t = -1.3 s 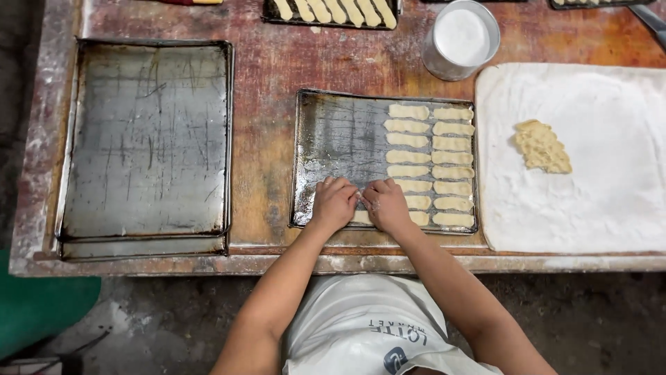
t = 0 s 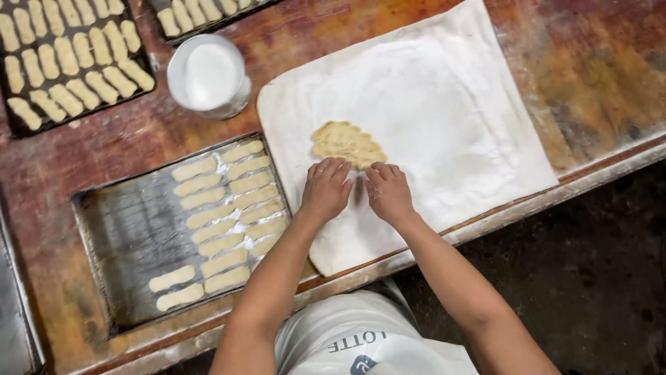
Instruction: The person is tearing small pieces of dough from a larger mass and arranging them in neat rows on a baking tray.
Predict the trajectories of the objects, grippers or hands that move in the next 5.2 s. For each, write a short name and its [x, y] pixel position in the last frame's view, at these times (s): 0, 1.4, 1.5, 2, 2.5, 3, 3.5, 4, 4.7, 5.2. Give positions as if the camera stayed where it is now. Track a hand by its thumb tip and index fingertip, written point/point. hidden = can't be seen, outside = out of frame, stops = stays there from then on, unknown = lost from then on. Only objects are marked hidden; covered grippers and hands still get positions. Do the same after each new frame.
dough strip: [356, 174] [165, 260] [166, 258] [164, 263] stops
dough strip: hidden hidden hidden hidden hidden [344, 164] [341, 186] [170, 241] [162, 253] [161, 252]
left hand: [352, 181]/[350, 165] [148, 270]/[151, 260] [156, 269]/[156, 257] [158, 269]/[164, 248] [170, 277]/[157, 247] [339, 170]/[341, 162] [335, 168]/[339, 161] [143, 243]/[148, 237] [151, 268]/[150, 243] [167, 256]/[151, 232]
right hand: [367, 184]/[367, 173] [171, 253]/[170, 244] [176, 253]/[177, 240] [168, 278]/[173, 250] [182, 284]/[177, 245] [345, 178]/[341, 170] [347, 188]/[349, 187] [170, 244]/[169, 233] [151, 269]/[159, 241] [181, 267]/[180, 228]

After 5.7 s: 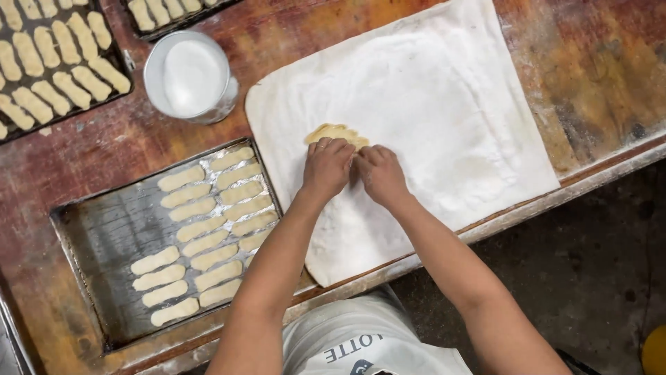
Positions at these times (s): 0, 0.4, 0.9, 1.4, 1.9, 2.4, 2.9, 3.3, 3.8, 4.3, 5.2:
dough strip: [355, 154] [365, 191] [231, 195] [162, 234] [147, 243] stops
dough strip: hidden hidden hidden hidden hidden hidden [330, 159] [332, 195] [173, 208] [151, 224] [139, 230]
left hand: [352, 159]/[353, 152] [345, 156]/[351, 151] [189, 218]/[192, 210] [144, 248]/[142, 233] [122, 257]/[129, 233] [146, 258]/[130, 230] [325, 159]/[329, 152] [315, 163]/[321, 153] [130, 231]/[131, 223] [142, 230]/[142, 222] [146, 241]/[139, 226]
right hand: [360, 168]/[357, 161] [367, 195]/[369, 194] [226, 210]/[228, 193] [163, 241]/[166, 226] [139, 266]/[150, 230] [167, 268]/[165, 226] [337, 170]/[338, 167] [335, 202]/[336, 200] [178, 219]/[172, 204] [155, 228]/[157, 218] [197, 236]/[197, 224]

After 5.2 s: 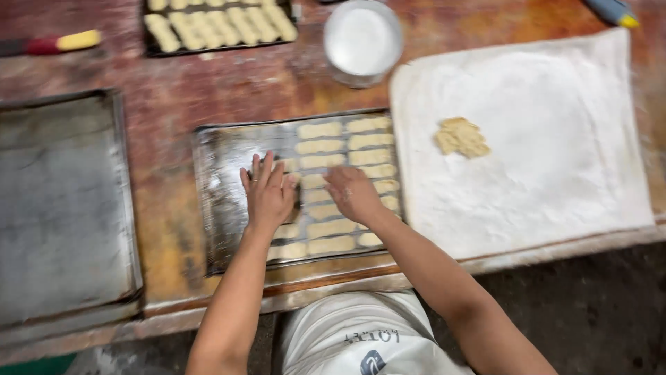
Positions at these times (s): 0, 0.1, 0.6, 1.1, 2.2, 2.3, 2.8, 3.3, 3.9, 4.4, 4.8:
flat mass of dough: [461, 138] [461, 138] [461, 138] [461, 138] [461, 138] [461, 138] [461, 138] [461, 138] [457, 155] [444, 165] [448, 163]
dough strip: hidden hidden [461, 157] [449, 185] [274, 153] stops
dough strip: hidden hidden hidden hidden hidden hidden hidden [445, 147] [440, 187] [421, 198] [445, 198]
left hand: [289, 178]/[281, 164] [333, 173]/[326, 175] [462, 153]/[461, 150] [441, 164]/[444, 158] [266, 156]/[266, 142] [278, 163]/[272, 143] [283, 163]/[269, 138] [445, 147]/[442, 146] [425, 153]/[429, 146] [429, 178]/[436, 175] [448, 182]/[450, 174]
right hand: [325, 188]/[325, 178] [379, 183]/[384, 183] [471, 162]/[472, 162] [460, 193]/[460, 194] [275, 158]/[279, 147] [279, 173]/[275, 145] [300, 183]/[304, 149] [445, 159]/[444, 153] [440, 195]/[440, 195] [416, 205]/[420, 205] [447, 204]/[447, 204]

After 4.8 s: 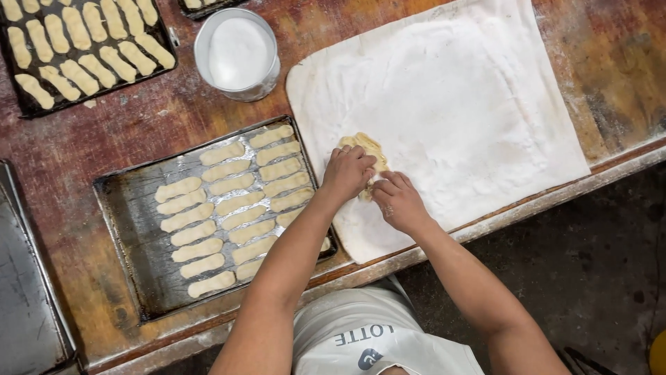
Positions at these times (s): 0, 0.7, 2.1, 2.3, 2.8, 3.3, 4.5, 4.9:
flat mass of dough: [367, 153] [353, 154] [353, 154] [353, 154] [353, 154] [353, 154] [329, 209] [302, 227]
dough strip: [367, 192] [321, 173] [192, 169] [188, 169] [170, 171] stops
dough strip: hidden hidden hidden hidden hidden hidden [316, 193] [288, 205]
left hand: [371, 173]/[373, 164] [303, 168]/[309, 161] [173, 174]/[176, 165] [170, 175]/[173, 169] [158, 190]/[155, 168] [189, 181]/[179, 167] [314, 190]/[312, 184] [282, 203]/[277, 202]
right hand: [369, 198]/[372, 197] [325, 170]/[325, 163] [193, 168]/[195, 166] [185, 169]/[194, 169] [179, 198]/[176, 165] [262, 225]/[261, 197] [346, 173]/[337, 164] [303, 240]/[305, 230]

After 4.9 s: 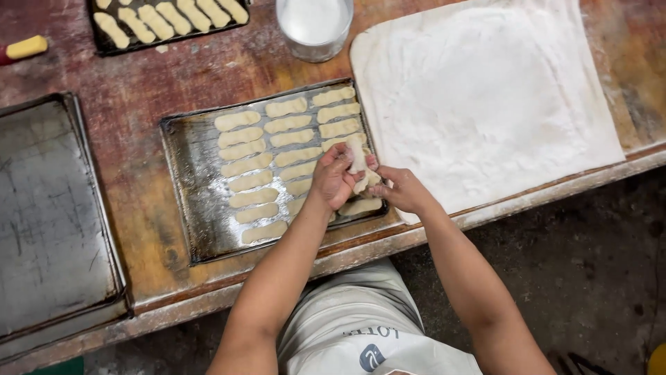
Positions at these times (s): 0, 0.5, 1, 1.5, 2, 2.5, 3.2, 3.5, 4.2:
flat mass of dough: [366, 179] [452, 142] [471, 140] [449, 146] stops
dough strip: [356, 156] [413, 141] [415, 152] [277, 190] [212, 237] [218, 239] [210, 244] stops
left hand: [351, 154]/[346, 152] [419, 136]/[425, 125] [414, 158]/[415, 147] [274, 193]/[275, 183] [187, 249]/[185, 242] [207, 242]/[203, 239] [208, 269]/[201, 240] [209, 263]/[200, 238] [429, 154]/[432, 148]
right hand: [368, 191]/[369, 183] [458, 145]/[455, 141] [433, 158]/[427, 149] [331, 182]/[327, 174] [230, 235]/[230, 229] [218, 239]/[225, 238] [207, 272]/[212, 238] [207, 270]/[204, 236] [451, 158]/[449, 157]

